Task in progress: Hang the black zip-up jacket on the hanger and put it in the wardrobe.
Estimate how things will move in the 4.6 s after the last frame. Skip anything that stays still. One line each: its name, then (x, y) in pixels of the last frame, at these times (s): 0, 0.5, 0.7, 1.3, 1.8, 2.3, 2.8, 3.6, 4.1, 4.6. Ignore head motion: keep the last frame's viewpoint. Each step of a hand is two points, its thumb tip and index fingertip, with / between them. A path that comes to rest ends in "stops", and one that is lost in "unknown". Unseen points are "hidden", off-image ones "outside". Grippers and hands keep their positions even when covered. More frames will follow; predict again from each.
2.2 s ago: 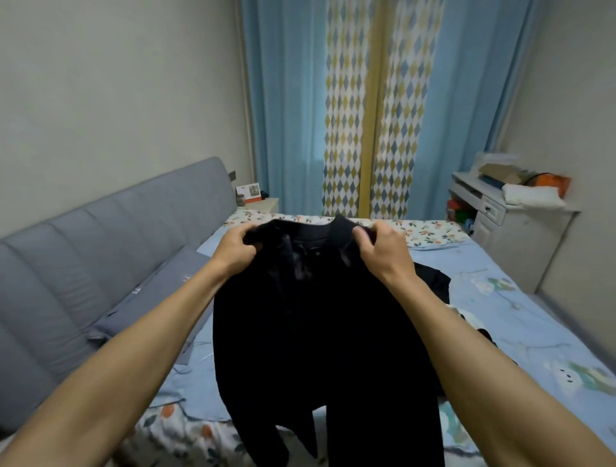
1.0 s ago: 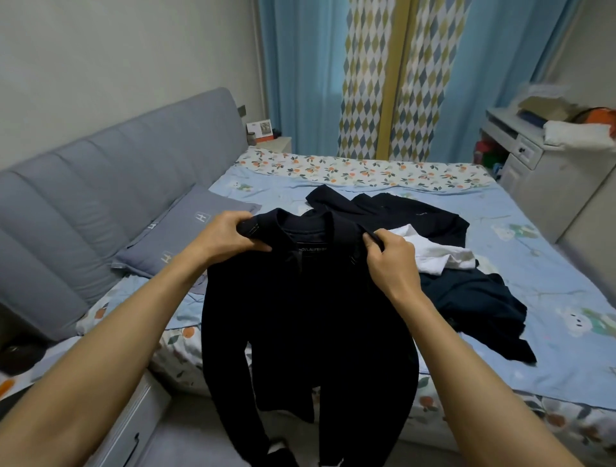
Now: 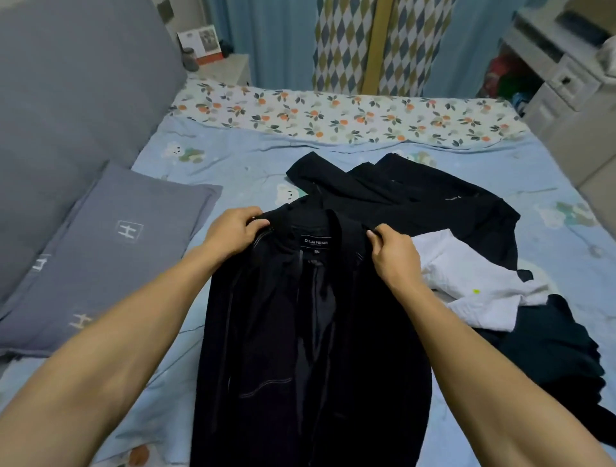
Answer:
black zip-up jacket: (313, 361) (312, 327) (319, 334) (324, 330) (320, 339) (321, 334) (338, 347) (387, 377) (383, 377) (293, 376)
left hand: (266, 221)/(259, 231) (289, 251)/(280, 236) (302, 276)/(300, 271) (340, 286)/(337, 292) (330, 292)/(310, 283) (349, 337)/(351, 334) (366, 383)/(378, 351) (435, 295)/(441, 301) (450, 333)/(460, 333) (201, 408)/(209, 401)
right hand: (372, 229)/(377, 244) (347, 256)/(354, 244) (346, 282)/(353, 269) (366, 283)/(371, 285) (364, 295)/(370, 294) (364, 378)/(394, 367) (391, 394)/(406, 399) (503, 345)/(497, 341) (519, 365)/(520, 359) (279, 410)/(275, 409)

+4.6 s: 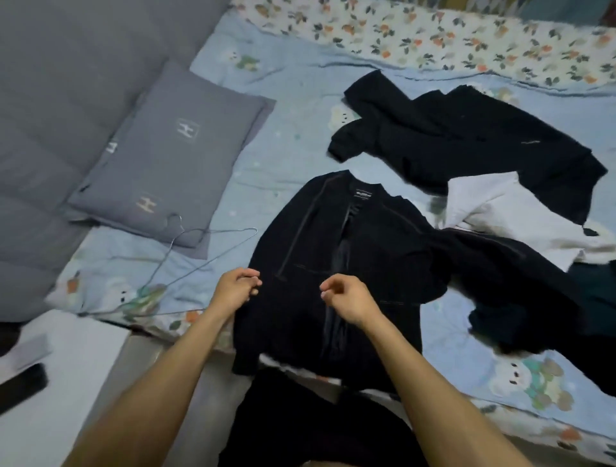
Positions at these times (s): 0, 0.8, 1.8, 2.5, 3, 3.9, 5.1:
black zip-up jacket: (342, 270) (309, 256) (282, 238) (342, 246) (332, 247) (344, 242) (352, 232)
left hand: (253, 282)/(260, 278) (228, 303)/(227, 304) (156, 194)/(169, 186) (279, 204)/(284, 204) (285, 197)/(281, 198) (338, 196)/(340, 193) (352, 173)/(341, 168)
right hand: (324, 295)/(321, 292) (270, 312)/(263, 308) (212, 199)/(211, 195) (346, 211)/(342, 213) (337, 201)/(342, 203) (368, 197)/(367, 198) (388, 186)/(398, 186)

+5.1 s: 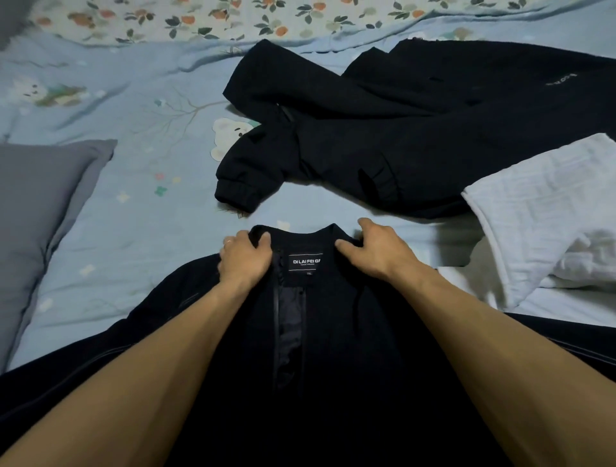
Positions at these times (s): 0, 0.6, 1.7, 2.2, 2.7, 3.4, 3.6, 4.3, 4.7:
black zip-up jacket: (303, 361) (292, 356) (308, 412) (320, 425) (325, 445) (312, 455) (309, 462) (303, 458) (305, 451)
left hand: (265, 236)/(245, 230) (259, 251)/(229, 221) (291, 355)/(280, 315) outside outside outside outside outside outside
right hand: (340, 242)/(359, 231) (316, 250)/(319, 229) (324, 339)/(326, 301) outside outside outside outside outside outside

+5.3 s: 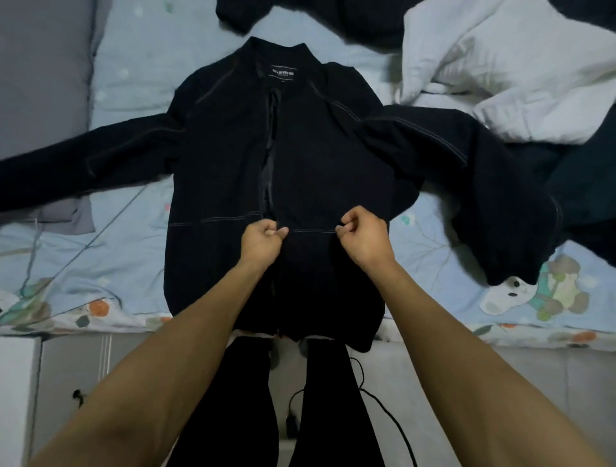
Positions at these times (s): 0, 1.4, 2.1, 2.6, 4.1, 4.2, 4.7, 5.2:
black zip-up jacket: (279, 197) (279, 197) (281, 208) (281, 202) (291, 173) (289, 175) (285, 181) (281, 181)
silver wire hanger: (67, 236) (88, 265) (160, 153) (188, 133) (289, 81) (288, 85) (286, 92) (286, 101)
left hand: (283, 228)/(279, 238) (112, 272)/(96, 232) (205, 169)/(200, 115) (236, 149)/(240, 102) (288, 104)/(269, 44) (279, 106)/(252, 49) (232, 111)/(229, 87) (196, 89)/(197, 93)
right hand: (343, 225)/(344, 224) (151, 243)/(147, 235) (264, 146)/(276, 139) (270, 138)/(293, 130) (292, 100)/(312, 52) (285, 101)/(298, 53) (269, 112)/(261, 68) (273, 123)/(265, 83)

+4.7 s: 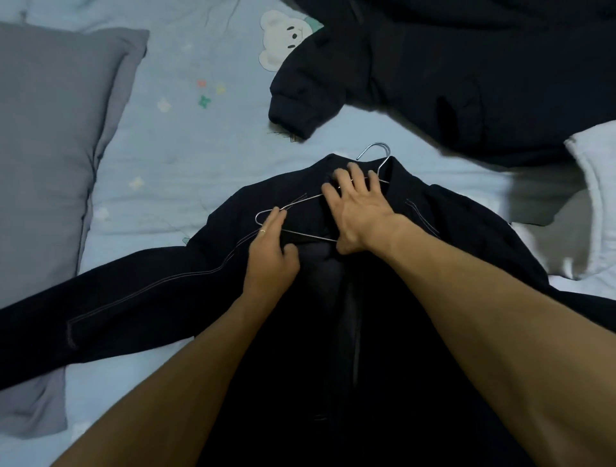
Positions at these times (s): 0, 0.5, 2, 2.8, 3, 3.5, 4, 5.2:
black zip-up jacket: (346, 323) (339, 326) (368, 373) hidden hidden hidden hidden hidden
silver wire hanger: (351, 207) (353, 221) (391, 210) hidden hidden hidden hidden hidden
left hand: (285, 245)/(280, 210) (237, 216)/(236, 221) (327, 215)/(330, 180) unknown
right hand: (337, 247)/(326, 185) (344, 265)/(332, 206) (416, 189)/(428, 136) unknown

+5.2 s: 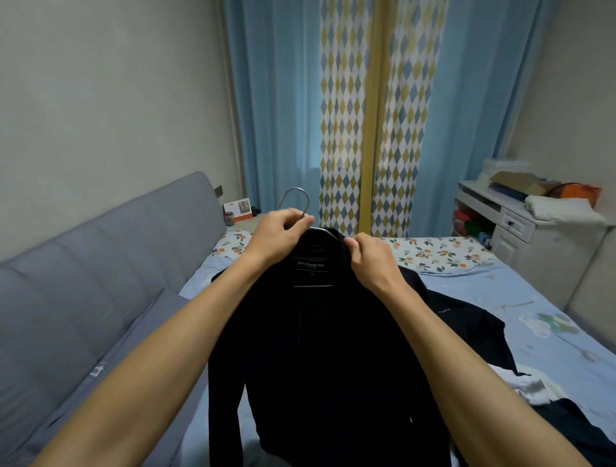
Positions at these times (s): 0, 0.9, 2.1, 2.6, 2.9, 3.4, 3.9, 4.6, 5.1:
black zip-up jacket: (322, 356) (232, 320) hidden hidden hidden hidden hidden hidden hidden
silver wire hanger: (311, 246) (209, 194) hidden hidden hidden hidden hidden hidden hidden
left hand: (310, 219)/(311, 224) (202, 159)/(203, 169) unknown
right hand: (351, 237)/(353, 255) (252, 190)/(262, 204) unknown

